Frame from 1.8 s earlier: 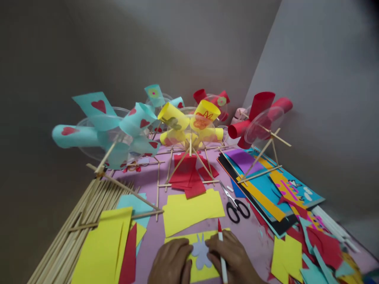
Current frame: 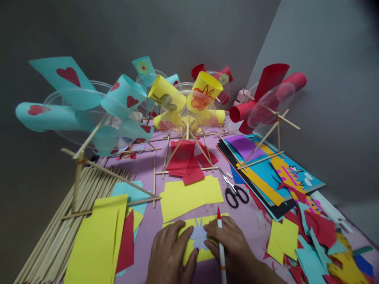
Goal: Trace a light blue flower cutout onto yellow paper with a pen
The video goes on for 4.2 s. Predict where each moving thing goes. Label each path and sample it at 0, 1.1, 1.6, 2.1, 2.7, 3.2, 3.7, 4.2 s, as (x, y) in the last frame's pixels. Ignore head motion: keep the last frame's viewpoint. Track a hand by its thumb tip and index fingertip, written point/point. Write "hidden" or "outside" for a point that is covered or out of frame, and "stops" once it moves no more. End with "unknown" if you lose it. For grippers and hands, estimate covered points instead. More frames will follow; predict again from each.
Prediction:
white marker pen with red tip: (221, 248) (217, 249) (216, 242) (216, 242) (217, 243) (217, 245) (217, 244) (233, 241)
left hand: (192, 248)/(192, 229) (191, 247)/(203, 235) (184, 245)/(200, 232) (181, 248)/(201, 233) (190, 247)/(203, 235) (188, 248)/(202, 234) (191, 247)/(202, 235) (187, 248)/(202, 233)
right hand: (209, 238)/(207, 240) (212, 234)/(200, 226) (209, 233)/(198, 226) (208, 233)/(198, 225) (208, 235)/(199, 226) (209, 236)/(199, 227) (208, 236)/(198, 226) (219, 230)/(215, 226)

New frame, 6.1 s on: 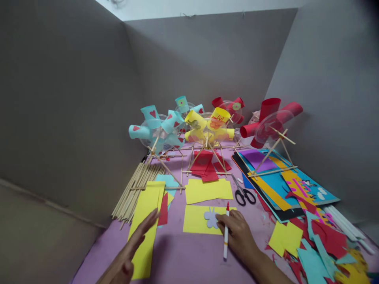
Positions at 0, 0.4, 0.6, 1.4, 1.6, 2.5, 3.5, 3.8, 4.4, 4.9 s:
white marker pen with red tip: (226, 231) (225, 230) (225, 231) (238, 229) (228, 227) (229, 225) (230, 231) stops
left hand: (124, 263)/(153, 228) (182, 244)/(185, 223) (202, 242)/(210, 223) (218, 230)/(217, 222) (218, 230)/(216, 221) (214, 232)/(216, 223) (206, 219)/(212, 216) stops
right hand: (221, 222)/(215, 221) (221, 222)/(216, 223) (221, 221)/(216, 221) (230, 212)/(223, 211) (222, 219)/(214, 212) (224, 219)/(214, 208) (220, 222)/(215, 214) stops

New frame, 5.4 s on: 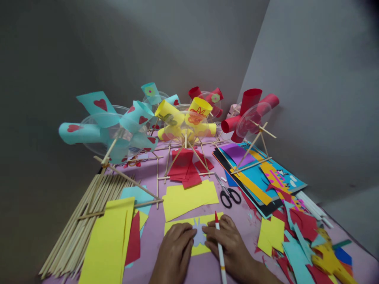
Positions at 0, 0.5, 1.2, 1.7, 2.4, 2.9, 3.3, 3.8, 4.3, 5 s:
white marker pen with red tip: (220, 248) (220, 248) (220, 248) (220, 248) (220, 248) (220, 249) (214, 247) (217, 245) (222, 258) (217, 237)
right hand: (209, 239)/(202, 232) (208, 240)/(202, 233) (208, 239)/(202, 232) (208, 239)/(202, 233) (208, 239)/(202, 233) (208, 239)/(203, 237) (207, 242)/(199, 236) (210, 237)/(200, 226) (217, 247)/(201, 238) (211, 230)/(198, 225)

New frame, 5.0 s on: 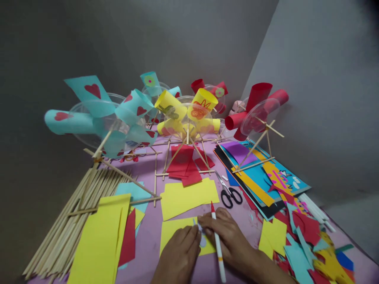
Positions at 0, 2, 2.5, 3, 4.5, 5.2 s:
white marker pen with red tip: (217, 241) hidden (223, 234) (224, 231) (228, 236) (228, 233)
left hand: (196, 246)/(202, 235) (196, 251)/(202, 236) (194, 246)/(202, 235) (196, 251)/(203, 242) (196, 251)/(203, 238) (208, 254)/(201, 229)

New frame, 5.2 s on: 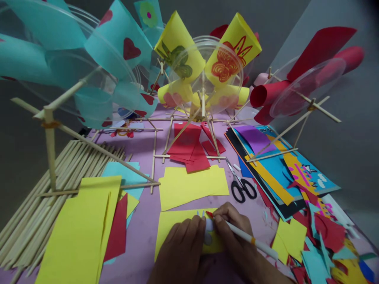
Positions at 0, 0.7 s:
left hand: (214, 257)/(205, 223) (200, 235)/(204, 219)

